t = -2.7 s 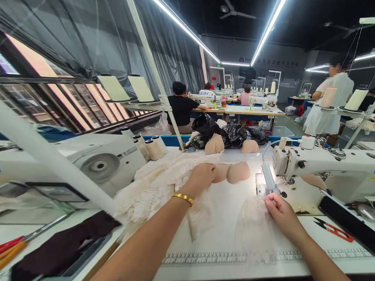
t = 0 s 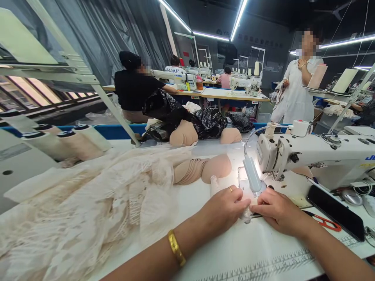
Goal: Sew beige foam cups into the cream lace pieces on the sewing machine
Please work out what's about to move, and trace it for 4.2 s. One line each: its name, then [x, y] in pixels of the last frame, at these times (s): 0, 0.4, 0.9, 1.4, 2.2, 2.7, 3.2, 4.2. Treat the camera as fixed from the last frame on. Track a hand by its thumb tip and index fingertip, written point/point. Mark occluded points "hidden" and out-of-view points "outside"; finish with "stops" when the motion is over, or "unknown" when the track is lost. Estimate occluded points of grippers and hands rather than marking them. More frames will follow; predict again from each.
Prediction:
cream lace piece: [245, 205] [246, 205] [250, 204] [251, 202] [246, 203] [231, 241] [239, 258] [248, 244]
beige foam cup: [247, 198] [248, 198] [253, 199] [254, 197] [245, 199] [235, 255] [246, 276] [254, 258]
left hand: [236, 205]/[242, 210] [241, 206]/[246, 209] [248, 202]/[252, 205] [250, 194]/[249, 199] [240, 202]/[249, 198] outside [233, 236]/[242, 231] [254, 274]/[263, 253]
right hand: [263, 208]/[250, 212] [265, 208]/[250, 212] [263, 203]/[253, 203] [265, 198]/[257, 198] [255, 198]/[252, 191] [257, 228]/[257, 207] [260, 259]/[266, 219] unknown

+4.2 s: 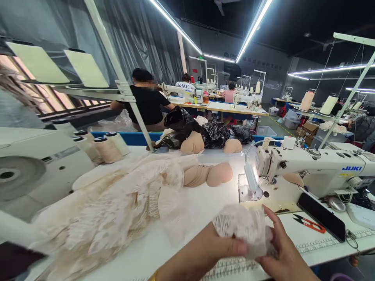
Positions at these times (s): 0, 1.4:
cream lace piece: [245, 229] [257, 234]
beige foam cup: [249, 233] [253, 215]
left hand: [249, 247]/[256, 237] [245, 220]/[248, 229]

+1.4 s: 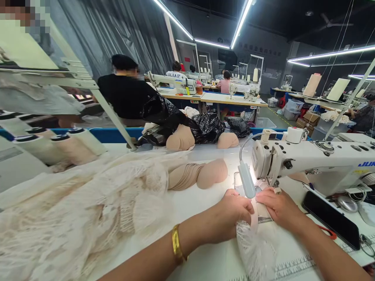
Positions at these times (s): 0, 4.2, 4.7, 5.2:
cream lace piece: [257, 244] [255, 189] [258, 206] [257, 204]
beige foam cup: [252, 221] [254, 188] [258, 206] [257, 204]
right hand: [266, 202]/[254, 205] [256, 201]/[255, 195] [267, 204]/[256, 198] [269, 203]/[256, 194]

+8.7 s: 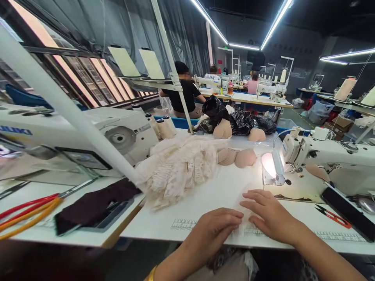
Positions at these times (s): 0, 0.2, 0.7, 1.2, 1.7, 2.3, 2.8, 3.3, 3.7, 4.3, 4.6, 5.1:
cream lace piece: [243, 216] [237, 215] [247, 218] [248, 199] [250, 197] [251, 201] [257, 205] [255, 179] [265, 186] [267, 186] stops
beige foam cup: [246, 158] [246, 158] [246, 158] [246, 158] [248, 156] [255, 171] [258, 189] [257, 176] [267, 181] [270, 179] stops
left hand: [235, 223]/[243, 226] [229, 209]/[234, 207] [243, 197]/[243, 190] [246, 179]/[243, 177] [241, 161]/[247, 156] [243, 165]/[244, 162] [262, 206]/[262, 175] [245, 178]/[246, 183] [258, 191]/[258, 196] [263, 185]/[261, 192] stops
right hand: [252, 212]/[241, 206] [246, 206]/[242, 209] [260, 191]/[258, 200] [264, 183]/[263, 193] [262, 181]/[264, 191] [266, 181]/[264, 190] [260, 199]/[260, 198] [271, 188]/[265, 185] [271, 190]/[271, 197] [277, 190]/[269, 191] [276, 189]/[275, 197] [275, 186]/[277, 194]

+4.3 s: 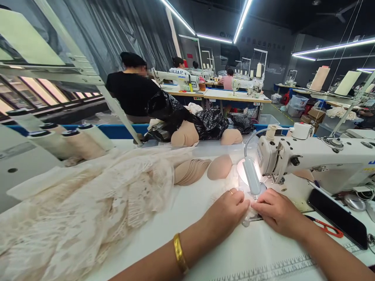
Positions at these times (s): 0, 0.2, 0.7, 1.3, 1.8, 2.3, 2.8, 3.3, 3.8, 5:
cream lace piece: [247, 205] [249, 204] [249, 205] [252, 206] [252, 203] [251, 200] [248, 197] [228, 210] [239, 251] [241, 245]
beige foam cup: [250, 200] [250, 200] [250, 201] [253, 202] [255, 196] [255, 194] [249, 195] [231, 218] [234, 269] [246, 257]
left hand: [242, 205]/[241, 215] [243, 205]/[242, 215] [244, 204]/[241, 215] [250, 205]/[246, 211] [254, 196]/[252, 197] [254, 192]/[255, 195] [246, 190]/[247, 190] unknown
right hand: [260, 209]/[250, 212] [260, 207]/[259, 218] [259, 202]/[262, 211] [262, 203]/[256, 208] [266, 201]/[262, 206] [266, 202]/[259, 206] [262, 203]/[255, 204] [241, 224]/[242, 209] [267, 228]/[253, 210] [261, 240]/[268, 206]

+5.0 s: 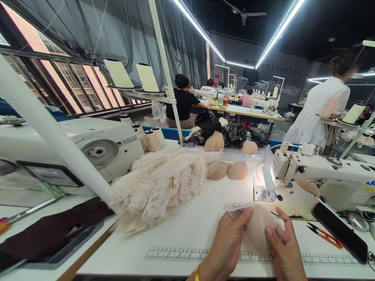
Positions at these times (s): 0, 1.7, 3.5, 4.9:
cream lace piece: [255, 226] [270, 233] [267, 215] [268, 200]
beige foam cup: [260, 229] [266, 213] [266, 202] [267, 200]
left hand: [255, 207]/[257, 206] [253, 218]/[258, 229] [250, 205]/[259, 209] [254, 217]/[255, 211]
right hand: [269, 225]/[276, 208] [276, 204]/[270, 211] [283, 203]/[274, 204] [280, 201]/[278, 206]

